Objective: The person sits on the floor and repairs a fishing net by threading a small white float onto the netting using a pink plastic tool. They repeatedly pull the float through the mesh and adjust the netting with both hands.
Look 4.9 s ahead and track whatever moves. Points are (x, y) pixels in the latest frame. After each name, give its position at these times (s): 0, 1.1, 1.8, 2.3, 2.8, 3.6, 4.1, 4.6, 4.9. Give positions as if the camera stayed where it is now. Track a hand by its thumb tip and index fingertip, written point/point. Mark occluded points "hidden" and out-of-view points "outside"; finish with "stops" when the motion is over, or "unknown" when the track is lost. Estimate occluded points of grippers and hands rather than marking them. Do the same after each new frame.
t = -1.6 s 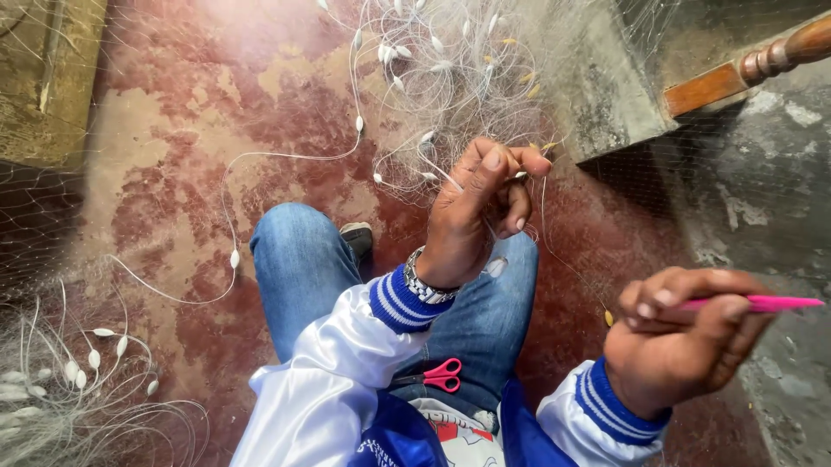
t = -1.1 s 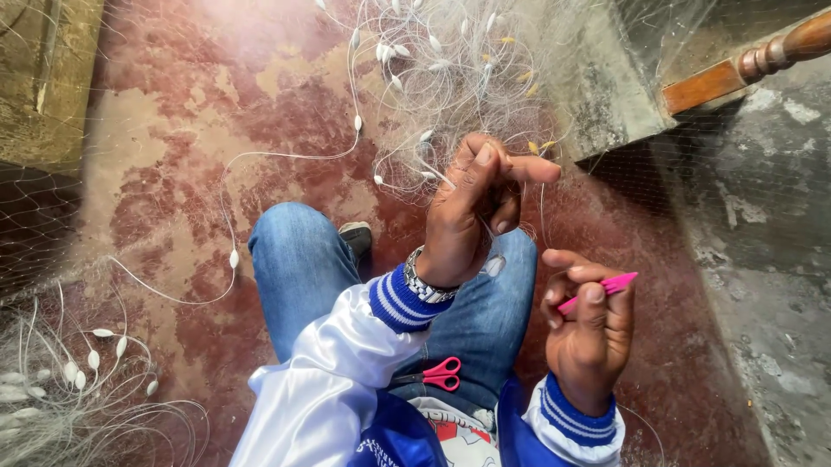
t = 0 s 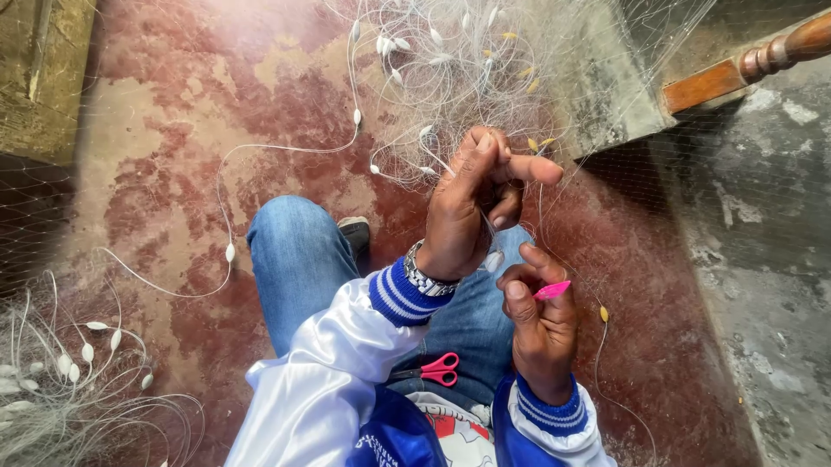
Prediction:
pink plastic netting needle: (552, 291) (583, 249) (554, 180) hidden hidden (540, 282) (552, 205) (501, 189) (493, 198)
pink-handled scissors: (430, 371) (430, 371) (430, 371) (430, 371) (430, 371) (430, 371) (430, 371) (460, 355) (478, 346)
clear nylon fishing net: (491, 158) (486, 156) (495, 168) (492, 166) (502, 167) (497, 163) (514, 188) (461, 150) (453, 158)
small white oval float: (493, 261) (494, 245) (491, 266) (488, 259) (492, 260) (486, 263) (503, 266) (469, 252) (465, 263)
left hand: (489, 139)/(497, 162) (510, 155)/(503, 150) (528, 170)/(523, 170) (523, 166)/(508, 159) (527, 166)/(512, 158) (522, 160)/(517, 166) (550, 205)/(564, 195) (479, 161)/(488, 156) (462, 167)/(468, 163)
right hand: (518, 288)/(527, 251) (606, 261)/(612, 247) (556, 182)/(555, 154) unknown

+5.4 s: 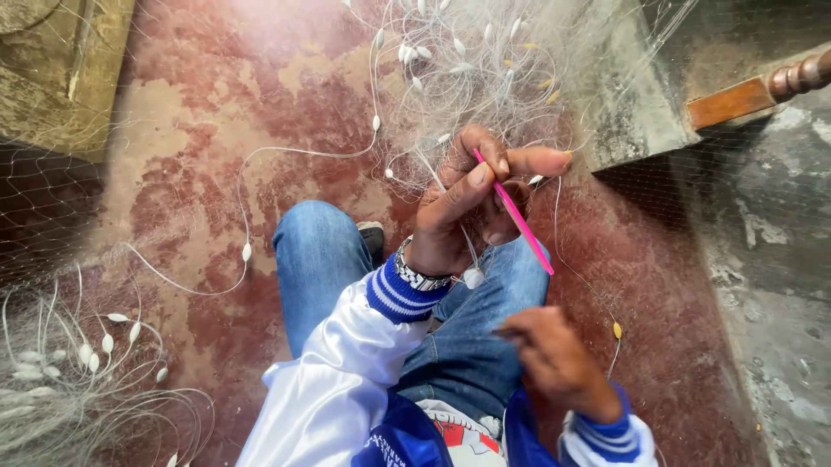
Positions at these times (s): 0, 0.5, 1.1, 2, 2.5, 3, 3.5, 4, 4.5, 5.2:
pink plastic netting needle: (514, 211) (523, 223) (534, 232) (518, 205) (533, 216) (542, 223) (544, 220) (504, 184) (464, 223) (457, 304)
pink-handled scissors: (519, 340) (620, 232) (608, 211) (620, 207) (591, 219) (585, 219) (591, 210) (529, 327) (500, 382) (499, 374)
clear nylon fishing net: (478, 166) (495, 174) (508, 183) (489, 160) (503, 168) (507, 174) (508, 175) (465, 146) (440, 193) (441, 286)
small white oval float: (473, 278) (477, 284) (483, 287) (481, 273) (486, 277) (488, 279) (489, 277) (468, 250) (448, 303) (446, 390)
left hand: (493, 174)/(491, 176) (506, 184)/(509, 188) (522, 192)/(522, 194) (496, 165)/(502, 166) (509, 173)/(515, 174) (519, 174)/(520, 176) (521, 174)/(520, 179) (471, 136)/(478, 138) (425, 157)/(443, 165) (413, 245)/(450, 250)
right hand: (516, 343)/(498, 331) (612, 230)/(603, 219) (610, 219)/(604, 200) (615, 212)/(616, 203) (584, 218)/(587, 215) (580, 221)/(574, 197) (593, 219)/(588, 204) (476, 386)/(473, 379) (453, 399)/(433, 385) (451, 386)/(442, 381)

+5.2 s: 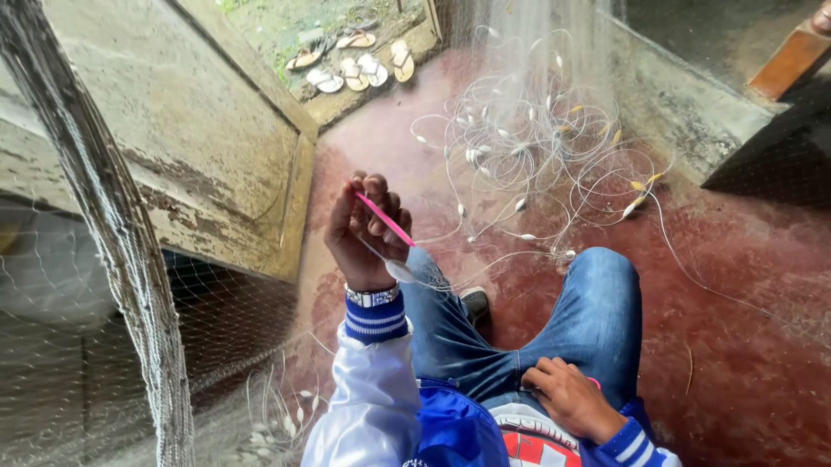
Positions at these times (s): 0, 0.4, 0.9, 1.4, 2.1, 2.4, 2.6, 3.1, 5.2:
pink plastic netting needle: (384, 218) (384, 217) (392, 218) (474, 219) (488, 213) (481, 206) (477, 202) (467, 193) (622, 202)
pink-handled scissors: (591, 384) (588, 378) (579, 387) (562, 399) stops
clear nylon fishing net: (370, 208) (372, 207) (380, 209) (436, 213) (377, 173) (370, 170) (394, 186) (412, 191) (435, 192)
small white oval float: (399, 271) (400, 270) (409, 269) (472, 268) (405, 234) (396, 221) (414, 233) (417, 247) (443, 236)
left hand: (350, 190)/(360, 185) (350, 189)/(360, 187) (360, 187)/(381, 193) (443, 195)/(441, 199) (366, 171)/(374, 169) (366, 160)/(357, 157) (391, 180)/(377, 170) (410, 193)/(403, 177) (445, 187)/(436, 177)
right hand: (533, 392)/(524, 389) (523, 394)/(522, 388) (516, 392)/(521, 389) (562, 284)/(565, 258) (498, 218)/(496, 202) (640, 233)/(639, 247) (671, 239)/(657, 246) (452, 198)/(460, 194) (666, 189)/(645, 205)

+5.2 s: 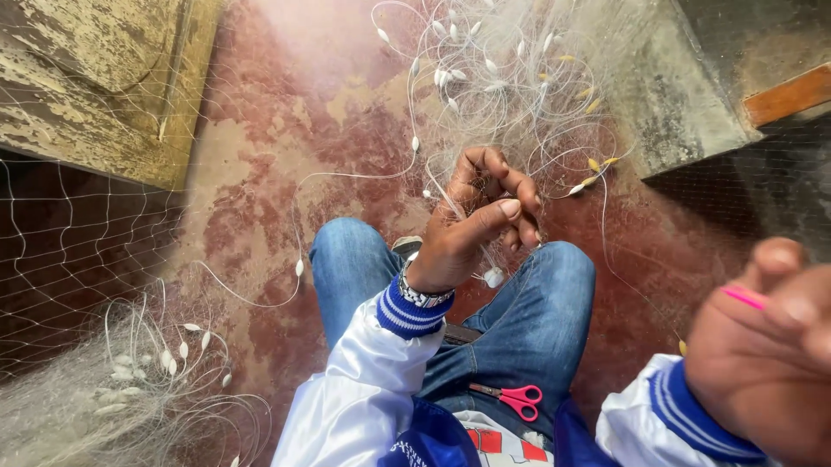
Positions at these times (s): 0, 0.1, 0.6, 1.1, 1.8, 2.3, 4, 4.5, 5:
pink plastic netting needle: (750, 301) (798, 329) (800, 430) (678, 342) (582, 208) (661, 205) hidden hidden (808, 357)
clear nylon fishing net: (483, 195) (485, 194) (481, 196) (478, 195) (480, 192) (483, 190) (492, 196) (486, 193) (467, 177)
small white oval float: (493, 278) (494, 276) hidden hidden (492, 269) (498, 267) (503, 255) hidden hidden
left hand: (516, 203)/(499, 177) (516, 205)/(498, 180) (525, 191)/(501, 179) (528, 191)/(503, 182) (507, 184)/(501, 190) (509, 183)/(505, 181) (531, 197)/(512, 174) (530, 187)/(509, 167) (513, 170)/(491, 159)
right hand: (812, 303)/(818, 343) (823, 293)/(816, 350) (788, 442)/(716, 385) (703, 448)/(741, 414) (574, 215)/(586, 186) (649, 221)/(633, 198) unknown

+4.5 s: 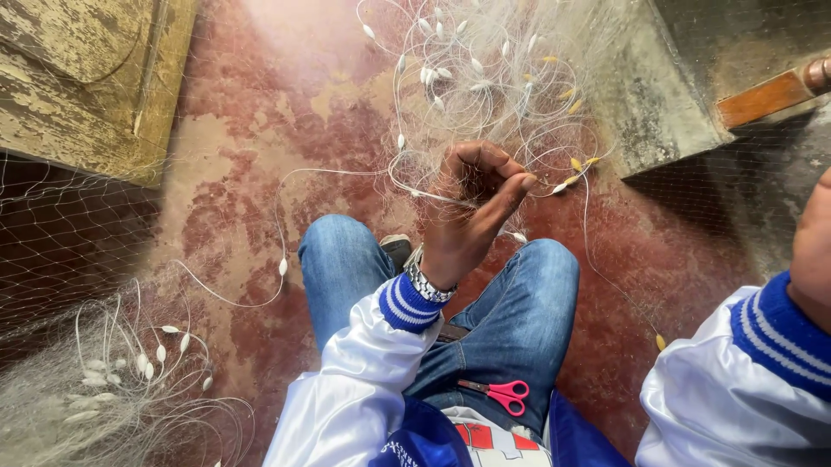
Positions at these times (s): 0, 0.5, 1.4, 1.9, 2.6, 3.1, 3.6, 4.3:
pink plastic netting needle: hidden (803, 338) (542, 198) (671, 303) (582, 385) (542, 337) (578, 306) (535, 154)
clear nylon fishing net: (483, 187) (469, 168) (477, 178) (484, 183) (491, 183) (494, 187) (466, 172) (430, 176)
small white oval float: hidden hidden (490, 252) (499, 256) (500, 255) (502, 258) (490, 241) (441, 253)
left hand: (527, 181)/(506, 161) (510, 164)/(489, 153) (501, 173)/(495, 168) (520, 184)/(509, 175) (519, 182)/(506, 174) (525, 187)/(511, 178) (495, 173)/(481, 167) (429, 165)/(428, 146)

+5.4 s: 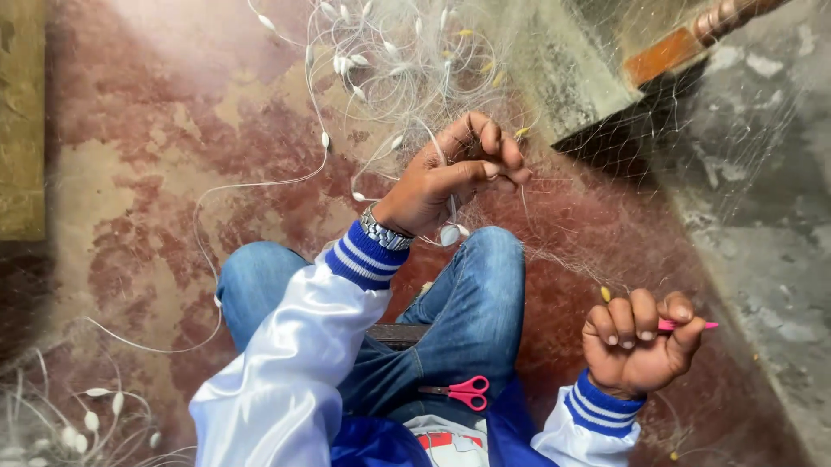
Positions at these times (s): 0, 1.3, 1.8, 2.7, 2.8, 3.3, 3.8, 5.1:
pink plastic netting needle: (678, 326) (606, 308) (605, 307) (587, 304) (587, 305) (590, 303) (586, 302) (581, 301)
clear nylon fishing net: (487, 162) (446, 132) (441, 136) (442, 140) (442, 140) (452, 144) stops
small white oval float: (449, 235) (447, 215) (433, 225) (444, 227) (444, 227) (445, 229) (442, 223) (428, 230)
left hand: (494, 172)/(488, 152) (457, 145)/(438, 112) (462, 149)/(446, 120) (461, 159)/(444, 118) (465, 155)/(446, 118) (484, 154)/(456, 138) (473, 142)/(445, 131) (447, 133)/(455, 140)
right hand: (699, 322)/(679, 322) (614, 304)/(600, 305) (614, 304)/(600, 303) (591, 299)/(579, 301) (592, 299)/(579, 301) (594, 299)/(581, 300) (589, 297)/(577, 300) (583, 296)/(570, 297)

